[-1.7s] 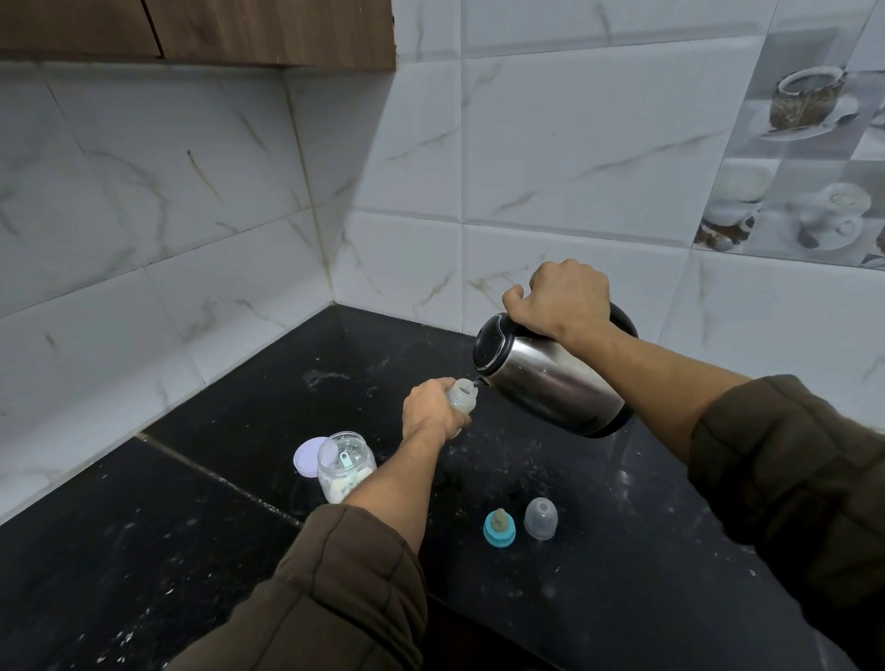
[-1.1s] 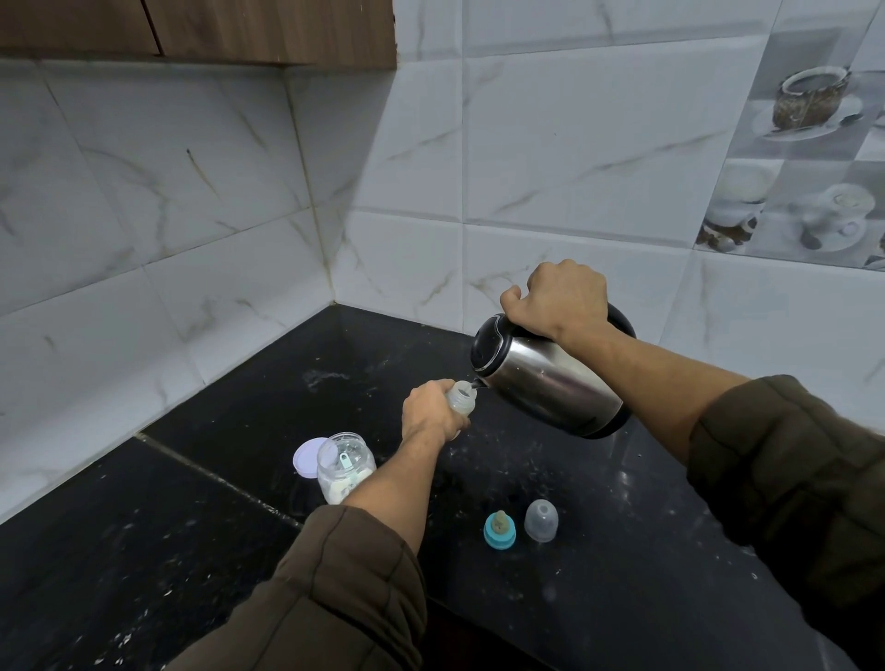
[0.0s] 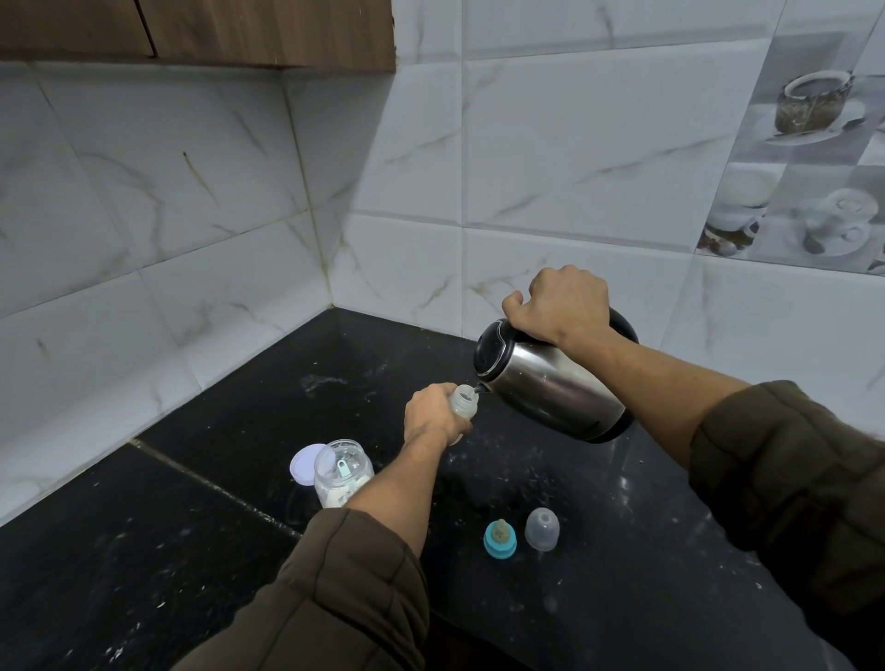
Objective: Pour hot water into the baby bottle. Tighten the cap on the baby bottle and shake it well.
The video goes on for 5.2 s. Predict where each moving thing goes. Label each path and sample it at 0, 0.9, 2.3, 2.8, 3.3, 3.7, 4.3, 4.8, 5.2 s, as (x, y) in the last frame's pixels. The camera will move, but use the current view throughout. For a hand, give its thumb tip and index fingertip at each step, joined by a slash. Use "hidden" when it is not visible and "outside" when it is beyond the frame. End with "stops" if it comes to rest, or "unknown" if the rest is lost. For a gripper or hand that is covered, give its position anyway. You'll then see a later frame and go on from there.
steel electric kettle: (556, 380) (554, 377) (556, 375) (561, 376) (562, 388) (570, 411) (578, 417) (568, 409) (568, 409)
baby bottle: (462, 407) (461, 406) (463, 406) (463, 406) (469, 408) (473, 420) (480, 428) (467, 425) (455, 437)
left hand: (471, 428)/(462, 398) (472, 427)/(462, 394) (474, 426)/(463, 397) (476, 423)/(462, 394) (486, 418)/(465, 392) (490, 432)/(469, 407) (498, 440)/(475, 410) (482, 437)/(460, 407) (470, 451)/(449, 422)
right hand: (522, 292)/(548, 313) (520, 289)/(547, 311) (524, 288)/(550, 306) (534, 287)/(559, 309) (591, 314)/(604, 341) (607, 347)/(618, 370) (628, 364)/(635, 382) (553, 334)/(557, 326) (503, 492)/(495, 477)

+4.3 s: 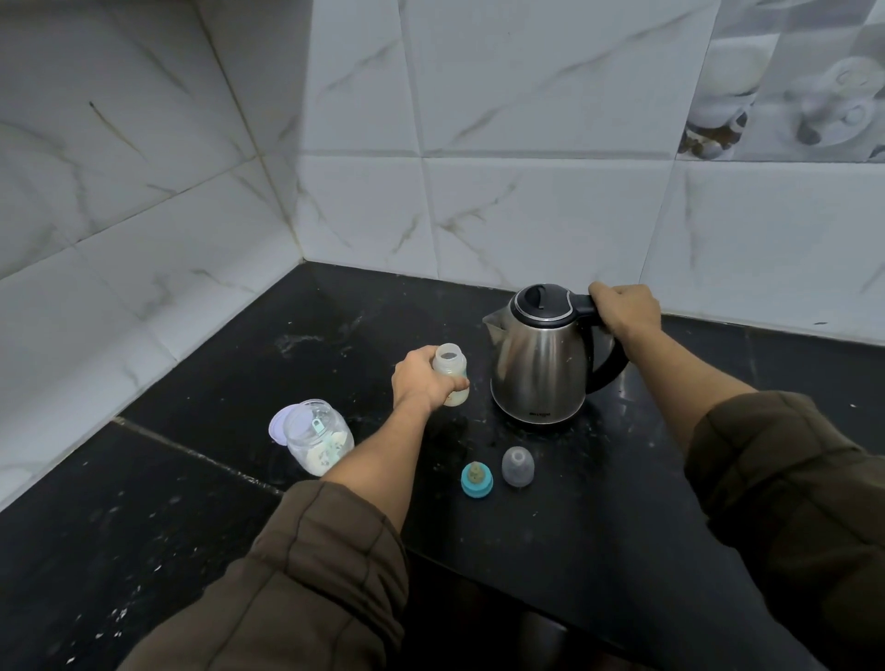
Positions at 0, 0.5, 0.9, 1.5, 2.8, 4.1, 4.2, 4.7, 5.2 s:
baby bottle: (451, 375) (435, 374) (423, 387) (424, 415) (424, 423) stops
teal nipple ring: (477, 480) (477, 480) (477, 480) (463, 474) (406, 399) stops
left hand: (469, 385)/(446, 357) (450, 384)/(427, 356) (439, 400)/(417, 372) (440, 425)/(421, 399) (433, 426)/(417, 407) stops
right hand: (599, 293)/(606, 312) (512, 270)/(517, 260) (473, 436)/(466, 423) (482, 485)/(463, 459) (408, 410)/(417, 388) (403, 403)/(430, 387) stops

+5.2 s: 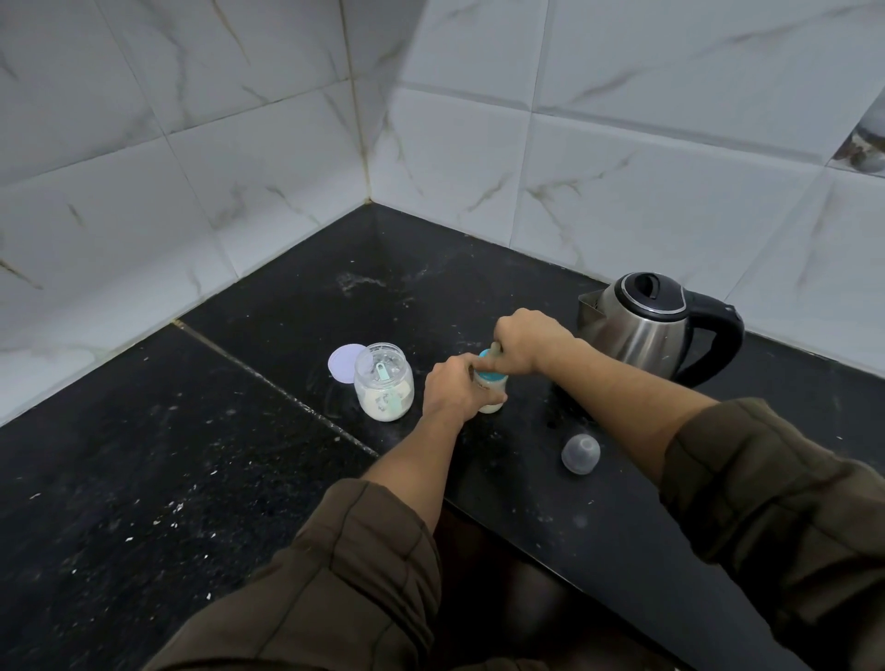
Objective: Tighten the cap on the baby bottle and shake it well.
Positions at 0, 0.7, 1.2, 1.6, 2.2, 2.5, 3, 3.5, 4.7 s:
clear bottle cap: (581, 454) (581, 454) (581, 454) (581, 454) (581, 454) (581, 454) (577, 451) (506, 325) (491, 354)
left hand: (504, 396)/(487, 374) (502, 393)/(483, 373) (500, 396)/(485, 379) (501, 393)/(486, 382) (513, 401)/(484, 361) (514, 394)/(477, 354) (511, 395)/(477, 363) (510, 382)/(481, 355) (508, 385)/(483, 374)
right hand: (476, 362)/(512, 358) (489, 381)/(481, 352) (483, 375)/(487, 347) (483, 368)/(491, 349) (525, 385)/(540, 372) (561, 435)/(572, 405) (570, 446)/(581, 428) (510, 326)/(506, 325) (489, 364)/(506, 346)

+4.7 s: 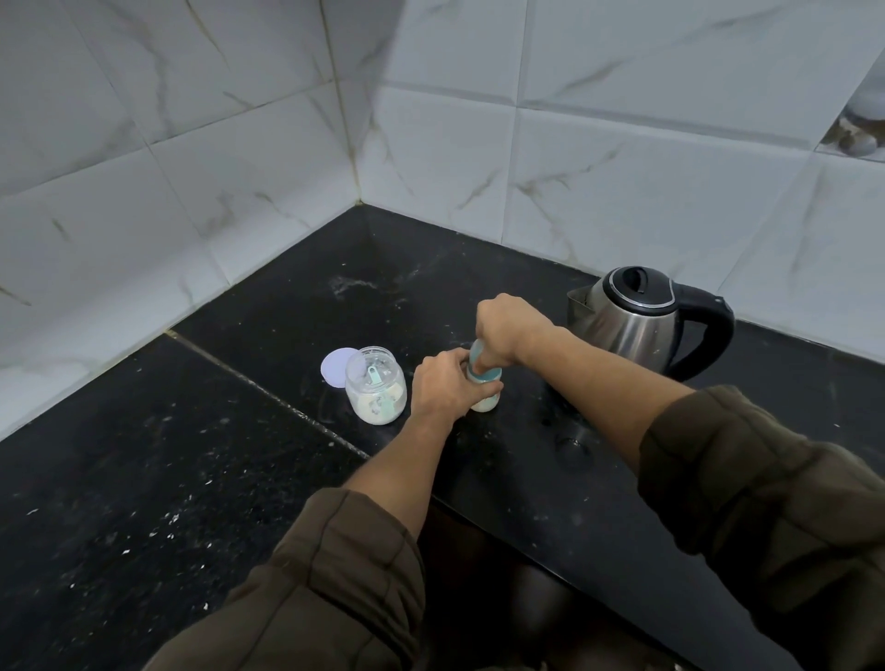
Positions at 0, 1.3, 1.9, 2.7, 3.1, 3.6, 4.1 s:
baby bottle: (484, 392) (512, 211) (474, 203) (516, 163) (513, 158) (497, 163) (497, 173)
teal nipple ring: (481, 368) (550, 172) (510, 156) (569, 132) (565, 120) (544, 114) (544, 124)
clear bottle cap: (481, 354) (571, 153) (519, 146) (589, 124) (590, 110) (566, 97) (566, 106)
left hand: (499, 384)/(475, 375) (441, 254)/(443, 251) (421, 297)/(421, 285) stops
right hand: (480, 364)/(496, 346) (515, 177)/(576, 140) (482, 170)/(490, 153) (528, 140)/(562, 114) (531, 131)/(571, 103) (513, 130)/(552, 93) (504, 151)/(544, 99)

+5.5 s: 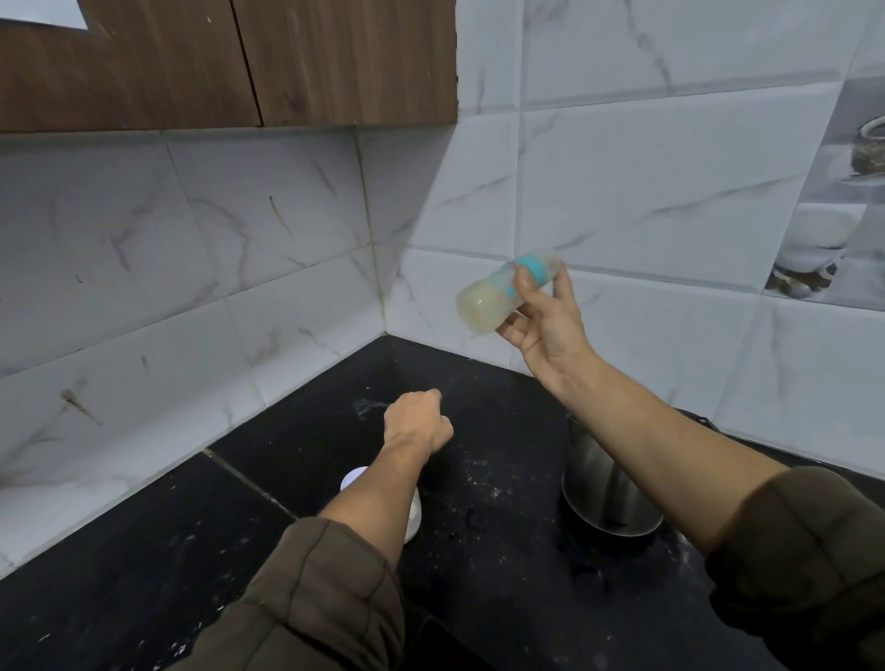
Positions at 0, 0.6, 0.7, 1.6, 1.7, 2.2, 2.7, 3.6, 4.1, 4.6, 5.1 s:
baby bottle: (491, 300) (464, 343) (480, 314) (466, 358) (479, 346) (478, 381) (478, 410) (476, 357) (463, 393) (459, 409) (457, 406)
teal nipple ring: (530, 271) (481, 292) (510, 276) (478, 313) (502, 327) (501, 352) (500, 379) (507, 316) (483, 344) (468, 354) (466, 353)
clear bottle cap: (548, 261) (488, 273) (523, 260) (482, 300) hidden hidden hidden (521, 305) (490, 324) (472, 333) (470, 333)
left hand: (432, 416)/(434, 404) (438, 410)/(438, 396) (436, 411)/(436, 396) (434, 413)/(432, 406) (432, 414)/(432, 402) (434, 436)/(433, 427) (425, 445)/(424, 434) (425, 440)/(425, 430) (424, 441)/(421, 433) (435, 433)/(426, 427) (431, 430)/(423, 427)
right hand: (502, 284)/(526, 258) (476, 308)/(495, 264) (492, 288)/(520, 257) (479, 318)/(474, 307) (492, 319)/(494, 319) (483, 361)/(483, 371) (484, 380)/(482, 381) (483, 342)/(496, 306) (473, 367)/(488, 318) (465, 381)/(470, 326) (461, 377)/(467, 324)

